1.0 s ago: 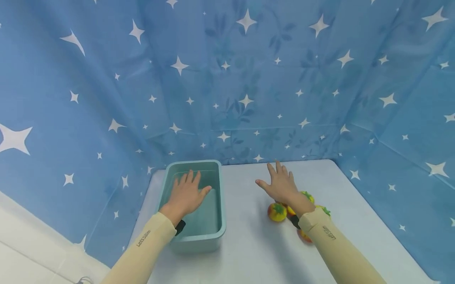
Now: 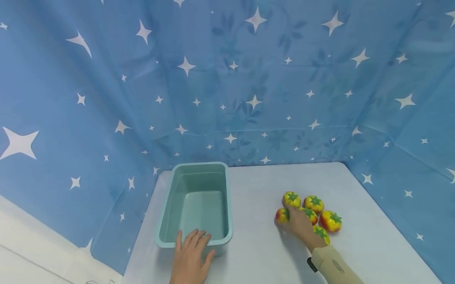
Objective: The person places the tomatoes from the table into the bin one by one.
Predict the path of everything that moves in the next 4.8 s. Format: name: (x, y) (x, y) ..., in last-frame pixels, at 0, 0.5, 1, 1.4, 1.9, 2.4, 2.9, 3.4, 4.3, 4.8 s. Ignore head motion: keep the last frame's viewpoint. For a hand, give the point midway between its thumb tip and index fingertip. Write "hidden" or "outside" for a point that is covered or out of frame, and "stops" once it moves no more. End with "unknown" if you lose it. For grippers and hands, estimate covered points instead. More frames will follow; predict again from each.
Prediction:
yellow-red tomato: (282, 216) (275, 200) (240, 178) (209, 187) (194, 206) (194, 230) (195, 223) stops
left hand: (215, 245) (215, 247) (212, 248) (206, 250) (204, 250) (204, 251) (204, 251) stops
right hand: (286, 214) (279, 200) (247, 178) (217, 188) (202, 209) (201, 224) (217, 204) (282, 192) (320, 228) (317, 234)

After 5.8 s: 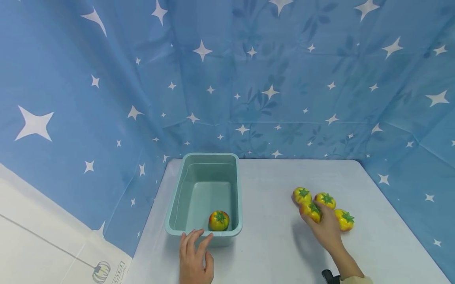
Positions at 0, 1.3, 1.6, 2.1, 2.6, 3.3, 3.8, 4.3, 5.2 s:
yellow-red tomato: (311, 211) (244, 193) (231, 197) (213, 213) (217, 207) (224, 205) stops
right hand: (313, 208) (245, 192) (232, 197) (213, 213) (219, 207) (277, 178) (310, 185) (327, 208) (318, 216)

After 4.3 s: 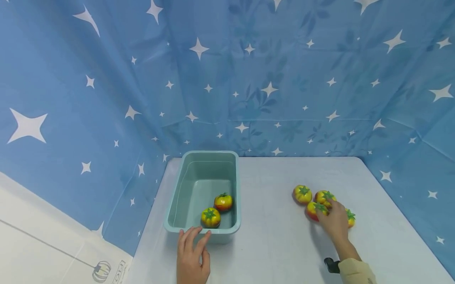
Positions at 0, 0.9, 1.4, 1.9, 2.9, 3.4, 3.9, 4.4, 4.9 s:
yellow-red tomato: (316, 211) (313, 213) (308, 203) (290, 184) (224, 173) (208, 175) (192, 166) (190, 184) (190, 184)
right hand: (327, 206) (319, 214) (313, 203) (296, 183) (233, 174) (220, 175) (209, 166) (213, 167) (249, 163)

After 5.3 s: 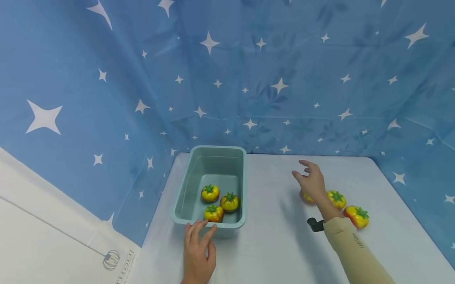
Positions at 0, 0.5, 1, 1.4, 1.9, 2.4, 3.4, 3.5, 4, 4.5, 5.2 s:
yellow-red tomato: (306, 196) (306, 196) (308, 192) (305, 195) (300, 187) (282, 170) (268, 150) (265, 149) (249, 143) (233, 140) (216, 141)
right hand: (301, 167) (313, 182) (312, 190) (309, 194) (304, 185) (286, 169) (273, 148) (270, 148) (254, 141) (238, 138) (220, 140)

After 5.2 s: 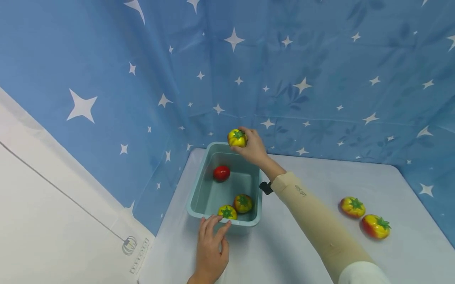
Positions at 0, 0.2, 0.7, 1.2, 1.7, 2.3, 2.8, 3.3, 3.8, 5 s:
yellow-red tomato: (237, 139) (232, 140) (218, 197) stops
yellow-red tomato: (353, 207) (353, 207) (353, 207) (353, 207) (353, 207) (353, 207) (351, 205) (349, 203) (345, 203) (328, 187)
right hand: (238, 138) (234, 138) (240, 140) (267, 146) (294, 154) (323, 176) (348, 186) (355, 198) (351, 203) (332, 187)

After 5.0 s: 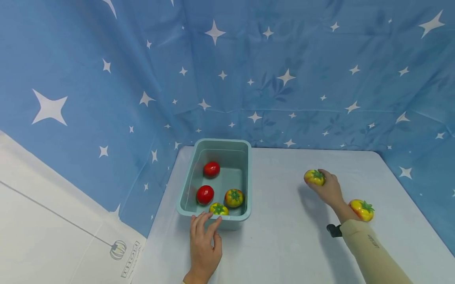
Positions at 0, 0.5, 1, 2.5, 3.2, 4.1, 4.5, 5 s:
yellow-red tomato: (314, 177) (299, 168) (284, 165) (242, 147) (221, 151) (221, 187) stops
right hand: (319, 177) (303, 167) (288, 164) (244, 146) (222, 151) (227, 152) (240, 152) (281, 155)

